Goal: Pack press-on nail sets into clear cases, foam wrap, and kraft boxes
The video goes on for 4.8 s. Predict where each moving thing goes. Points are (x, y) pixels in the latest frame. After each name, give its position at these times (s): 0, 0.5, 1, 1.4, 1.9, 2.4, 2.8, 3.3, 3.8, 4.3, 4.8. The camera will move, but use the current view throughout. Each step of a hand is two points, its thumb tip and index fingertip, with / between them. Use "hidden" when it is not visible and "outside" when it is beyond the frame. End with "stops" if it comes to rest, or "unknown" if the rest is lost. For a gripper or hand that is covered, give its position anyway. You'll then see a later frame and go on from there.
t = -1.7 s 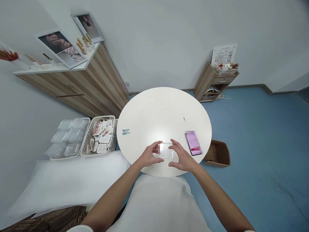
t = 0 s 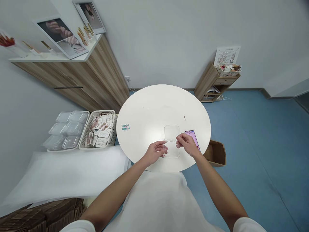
clear plastic hinged case: (171, 141) (167, 139) (164, 140) (164, 141) (164, 140) (164, 141) (165, 139) stops
card of teal press-on nails: (126, 127) (126, 127) (126, 127) (126, 127) (126, 127) (126, 127) (126, 127) (126, 127) (126, 127) (127, 127) (148, 137)
left hand: (167, 150)/(167, 143) (162, 145)/(163, 142) (161, 145)/(159, 141) (160, 147)/(159, 141) (161, 148)/(161, 144) (161, 151)/(158, 142) (142, 148)/(142, 141) (121, 131)/(122, 125) (123, 131)/(124, 125) (125, 132)/(126, 124) (146, 143)/(146, 132)
right hand: (178, 138)/(177, 141) (176, 138)/(174, 137) (170, 145)/(170, 141) (170, 143)/(169, 140) (170, 145)/(169, 140) (170, 148)/(170, 141) (162, 148)/(161, 139) (133, 133)/(133, 127) (130, 131)/(130, 124) (131, 132)/(131, 122) (152, 142)/(152, 130)

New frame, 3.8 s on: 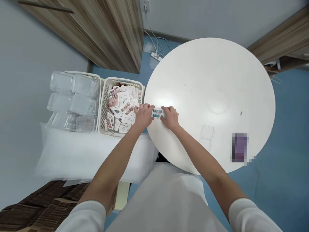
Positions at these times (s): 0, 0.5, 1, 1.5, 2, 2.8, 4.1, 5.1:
clear plastic hinged case: (206, 138) (206, 138) (206, 138) (206, 138) (206, 138) (207, 139) (218, 155) (234, 164)
card of teal press-on nails: (158, 113) (162, 115) (196, 141) (209, 150) (205, 146) (206, 145) (216, 161) (236, 165)
left hand: (153, 117)/(155, 109) (158, 121)/(159, 109) (190, 147)/(192, 132) (204, 157)/(206, 144) (201, 151)/(203, 140) (201, 151)/(200, 138) (215, 157)/(209, 151) (229, 166)/(223, 155)
right hand: (162, 118)/(162, 108) (166, 122)/(167, 107) (198, 147)/(203, 133) (210, 157)/(212, 145) (207, 151)/(209, 140) (208, 153)/(211, 140) (229, 155)/(222, 146) (248, 166)/(242, 154)

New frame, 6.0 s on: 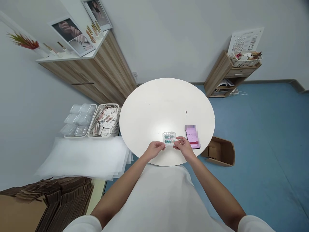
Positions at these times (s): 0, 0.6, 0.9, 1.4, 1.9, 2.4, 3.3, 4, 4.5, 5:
clear plastic hinged case: (169, 139) (159, 137) (149, 133) (132, 123) (129, 119) stops
card of teal press-on nails: (169, 139) (159, 137) (149, 133) (132, 125) (129, 120) stops
white foam wrap sheet: (84, 157) (84, 157) (84, 157) (84, 157) (84, 157) (84, 157) (84, 157) (84, 157) (84, 157) (65, 165)
left hand: (164, 145)/(165, 147) (154, 141)/(155, 145) (144, 140)/(144, 130) (129, 129)/(129, 121) (125, 124)/(126, 117) (126, 125)/(126, 118) (128, 138)/(127, 133) (110, 173)/(105, 168) (109, 174)/(104, 165) (78, 173)/(88, 169)
right hand: (175, 142)/(177, 139) (161, 147)/(164, 132) (151, 141)/(152, 133) (133, 129)/(133, 122) (131, 124)/(130, 118) (131, 124)/(131, 119) (145, 141)/(144, 137) (117, 161)/(114, 152) (107, 158)/(107, 152) (82, 176)/(83, 174)

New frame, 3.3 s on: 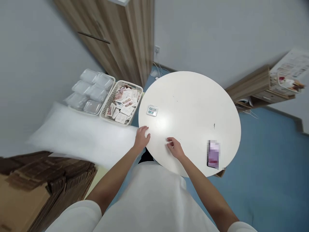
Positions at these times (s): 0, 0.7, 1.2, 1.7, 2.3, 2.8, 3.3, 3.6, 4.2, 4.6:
white foam wrap sheet: (82, 137) (82, 137) (82, 137) (77, 145) (114, 155) (182, 145) (186, 142) (182, 140) (182, 135) (183, 135)
left hand: (149, 135)/(149, 129) (122, 166)/(116, 159) (119, 166)/(114, 154) (92, 164)/(102, 160) (132, 164)/(136, 158) (182, 158)/(175, 145) (179, 153)/(173, 142) (170, 148)/(164, 137) (177, 154)/(179, 139) (175, 154)/(179, 141)
right hand: (169, 145)/(167, 140) (132, 156)/(129, 144) (119, 148)/(119, 140) (96, 169)/(97, 166) (134, 156)/(136, 145) (196, 157)/(197, 154) (199, 158)/(198, 155) (198, 158)/(194, 153) (186, 154)/(187, 145) (185, 157)/(186, 146)

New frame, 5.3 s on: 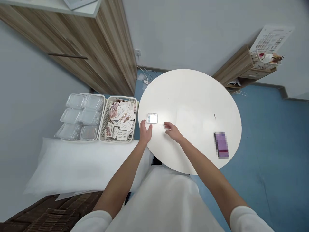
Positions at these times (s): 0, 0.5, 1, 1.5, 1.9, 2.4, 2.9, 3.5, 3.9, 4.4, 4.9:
clear plastic hinged case: (153, 119) (154, 121) (188, 139) (194, 150) (194, 152) (194, 152) (194, 152) (194, 152) (191, 151) (194, 163) hidden
card of teal press-on nails: (153, 119) (154, 121) (187, 139) (191, 149) (191, 150) (191, 150) hidden hidden hidden hidden hidden
left hand: (151, 126)/(146, 120) (149, 126)/(148, 122) (181, 144)/(180, 138) (187, 156)/(184, 149) (184, 167)/(183, 159) (179, 163)/(180, 163) (185, 152)/(181, 147) (186, 159)/(191, 155) (186, 159)/(189, 153) (190, 166)/(192, 161) (190, 157)/(190, 151)
right hand: (167, 132)/(165, 123) (162, 130)/(161, 120) (196, 149)/(193, 139) (200, 160)/(195, 150) (198, 167)/(197, 162) (204, 164)/(201, 164) (204, 154)/(202, 156) (202, 158)/(200, 153) (192, 159)/(191, 152) (197, 167)/(195, 162) (198, 157)/(195, 151)

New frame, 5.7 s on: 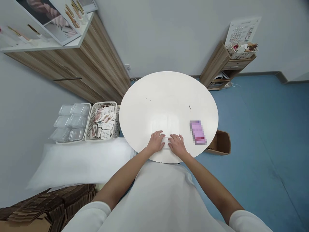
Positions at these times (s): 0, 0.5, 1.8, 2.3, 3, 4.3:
left hand: (164, 144)/(165, 138) (162, 150)/(166, 142) (164, 146)/(167, 140) (166, 151)/(170, 141) (164, 149)/(168, 142) (157, 138)/(153, 135)
right hand: (170, 145)/(168, 141) (170, 151)/(169, 144) (182, 142)/(185, 137) (176, 138)/(184, 136) (168, 136)/(168, 137) (169, 143)/(166, 135)

